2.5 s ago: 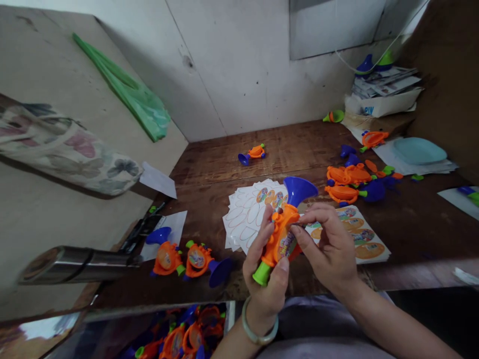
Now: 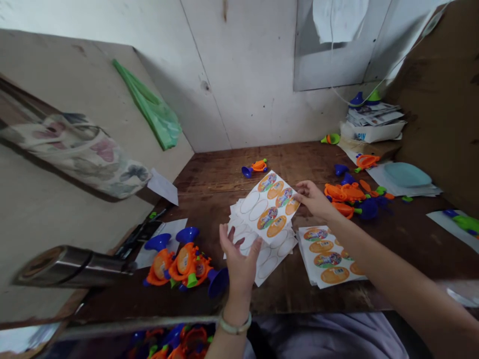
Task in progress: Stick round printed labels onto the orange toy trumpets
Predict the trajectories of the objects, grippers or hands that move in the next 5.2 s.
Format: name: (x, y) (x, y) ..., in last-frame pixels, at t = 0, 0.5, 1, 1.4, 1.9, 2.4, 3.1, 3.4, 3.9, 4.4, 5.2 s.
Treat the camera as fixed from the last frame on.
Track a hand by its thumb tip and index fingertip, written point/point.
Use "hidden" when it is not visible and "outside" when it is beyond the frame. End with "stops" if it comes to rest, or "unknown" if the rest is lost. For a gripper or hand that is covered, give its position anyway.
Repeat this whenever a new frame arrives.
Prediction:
orange toy trumpet with blue bell: (258, 167) (258, 167) (258, 167) (258, 167) (258, 167) (258, 167) (258, 167) (258, 167) (258, 167) (264, 164) (289, 245)
partly used sticker sheet: (268, 206) (261, 224) (260, 234) (262, 233) (261, 242) (256, 233) (258, 235) (263, 229) (257, 229) stops
colorful oval sticker: (267, 217) (275, 239) (274, 249) (275, 251) (275, 255) (304, 225) (300, 219) (296, 224) (306, 259) (313, 218) (300, 194)
orange oval sticker: (276, 226) (282, 248) (284, 262) (286, 264) (289, 265) (278, 247) (288, 250) (289, 246) (311, 281) (315, 283) (323, 286)
left hand: (257, 233)/(233, 219) (268, 237)/(257, 219) (256, 234)/(257, 221) (257, 235)/(255, 220) (265, 237)/(264, 229) (249, 226)/(249, 217) (255, 229)/(252, 219) (260, 225)/(258, 217) (249, 197)/(233, 180) (259, 159)/(254, 157) (288, 241)/(284, 225)
right hand: (287, 194)/(289, 191) (287, 224)/(281, 219) (285, 235)/(274, 233) (287, 235)/(279, 237) (285, 235)/(286, 237) (303, 252)/(299, 245) (296, 234)/(311, 218) (304, 236)/(305, 237) (320, 264)/(327, 261) (328, 251)/(332, 214) (315, 264)/(312, 205)

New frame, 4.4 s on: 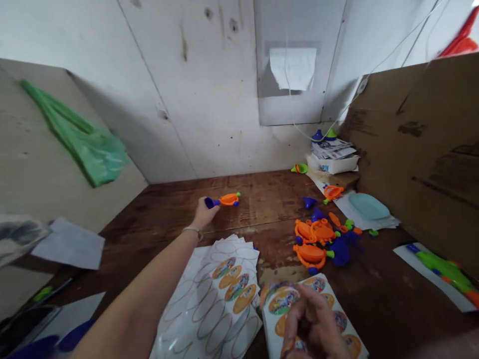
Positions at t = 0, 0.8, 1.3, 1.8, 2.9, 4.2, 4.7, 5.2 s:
orange toy trumpet with blue bell: (228, 200) (241, 352) outside outside outside outside outside outside
colorful oval sticker: (275, 291) (244, 283) (295, 267) (280, 266) (291, 276) hidden outside outside
left hand: (222, 195)/(217, 193) outside/(239, 304) outside/(215, 345) outside/(220, 357) outside outside/(231, 323) outside outside
right hand: (296, 357)/(299, 283) outside/(264, 293) outside/(296, 284) outside/(292, 289) outside/(299, 325) unknown

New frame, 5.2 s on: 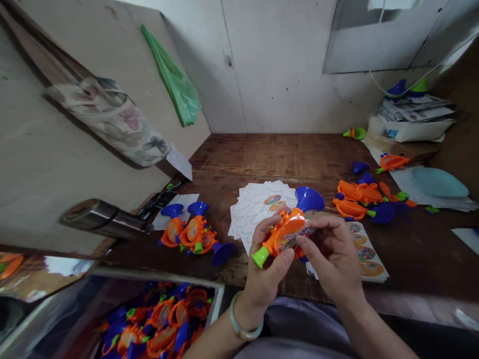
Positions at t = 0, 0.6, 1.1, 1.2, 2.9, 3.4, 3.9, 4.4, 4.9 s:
orange toy trumpet with blue bell: (209, 241) (209, 241) (209, 241) (209, 241) (166, 271) hidden hidden hidden hidden
orange toy trumpet with blue bell: (287, 232) (284, 232) (228, 235) (159, 233) hidden hidden hidden hidden hidden
colorful oval sticker: (293, 237) (288, 239) (233, 238) (153, 235) hidden hidden hidden hidden hidden
left hand: (291, 251)/(279, 221) (288, 247)/(282, 225) (211, 232)/(206, 219) (147, 223)/(155, 222) unknown
right hand: (297, 236)/(311, 229) (299, 225)/(303, 228) (295, 220)/(308, 200) (272, 236)/(270, 218) (189, 270)/(175, 273) (229, 331)/(211, 338) (330, 287)/(321, 281) (394, 216)/(389, 215) (388, 195)/(391, 191)

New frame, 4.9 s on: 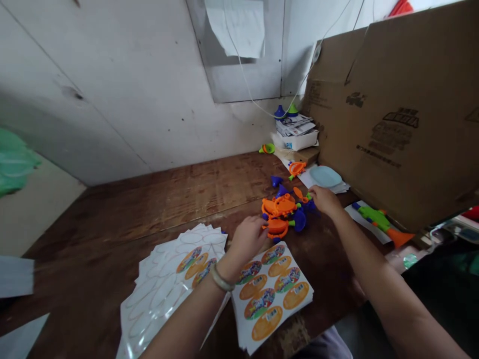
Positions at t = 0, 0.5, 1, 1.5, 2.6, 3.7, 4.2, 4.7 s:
orange toy trumpet body: (276, 228) (282, 226) (244, 226) (249, 243) (245, 288) outside outside outside
blue trumpet bell: (299, 221) (299, 221) (302, 219) (289, 225) (288, 254) (270, 287) (264, 300) (228, 312)
left hand: (265, 228)/(269, 229) (288, 228)/(284, 221) (242, 216)/(237, 218) (249, 237)/(235, 233) (267, 288)/(255, 297) (196, 350)/outside outside outside/(193, 316)
right hand: (302, 197)/(304, 192) (291, 195)/(293, 190) (304, 229)/(299, 233) (289, 231)/(284, 240) (288, 252)/(285, 266) (271, 291)/(268, 313) (271, 314)/(260, 322) (227, 296)/(237, 315)

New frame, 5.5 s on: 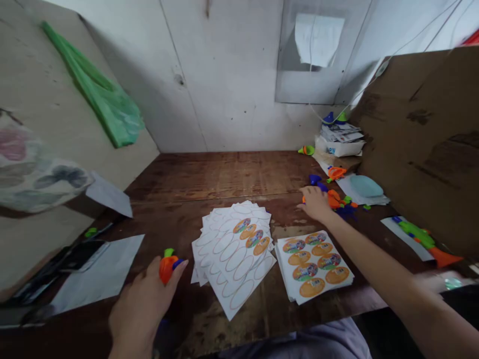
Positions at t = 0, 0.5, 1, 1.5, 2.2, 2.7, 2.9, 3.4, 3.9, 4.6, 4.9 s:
orange toy trumpet with blue bell: (334, 199) (334, 199) (329, 200) (356, 205) (342, 204) (352, 202) (336, 210) (240, 223) stops
orange toy trumpet body: (306, 199) (306, 199) (306, 199) (306, 199) (306, 199) (306, 199) (306, 199) (306, 199) (314, 200) (305, 217) (296, 239)
blue trumpet bell: hidden hidden hidden hidden hidden (325, 187) (325, 187) (319, 189) (339, 201) (331, 213) (321, 232)
left hand: (177, 260)/(159, 261) (312, 210)/(312, 206) (324, 205)/(319, 190) (335, 221)/(331, 212) (337, 212)/(335, 201) (338, 216)/(334, 195) (327, 228)/(321, 205) (235, 222)/(230, 216) (322, 197)/(318, 193) (306, 219)/(291, 214) (304, 247)/(302, 236)
right hand: (296, 203)/(297, 193) (336, 207)/(338, 202) (325, 203)/(328, 199) (355, 208)/(349, 203) (341, 206)/(331, 199) (350, 203)/(343, 199) (339, 208)/(333, 208) (314, 183)/(315, 178) (336, 194)/(336, 196) (325, 215)/(335, 232) (318, 229)/(325, 244)

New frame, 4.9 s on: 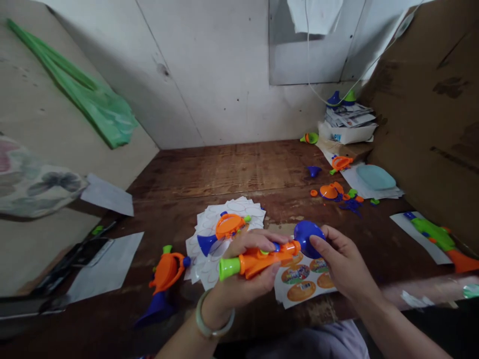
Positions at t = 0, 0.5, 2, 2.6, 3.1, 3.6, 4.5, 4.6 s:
partly used sticker sheet: (221, 257) (221, 257) (221, 257) (231, 271) (214, 274) (223, 343) outside outside
orange toy trumpet body: (262, 259) (242, 278) (143, 290) (189, 258) stops
blue trumpet bell: (308, 239) (304, 251) (164, 241) (156, 254) stops
left hand: (283, 260)/(276, 251) (256, 278)/(247, 267) (156, 291)/(136, 277) (211, 260)/(228, 237) (227, 259)/(225, 219) (249, 270)/(248, 245) (231, 270)/(227, 250) (233, 273)/(229, 253)
right hand: (305, 236)/(316, 250) (301, 258)/(317, 281) (239, 222)/(238, 212) (251, 237)/(254, 226) (266, 230)/(283, 233) (257, 266)/(251, 270) (257, 333)/(237, 340) (254, 308)/(241, 293)

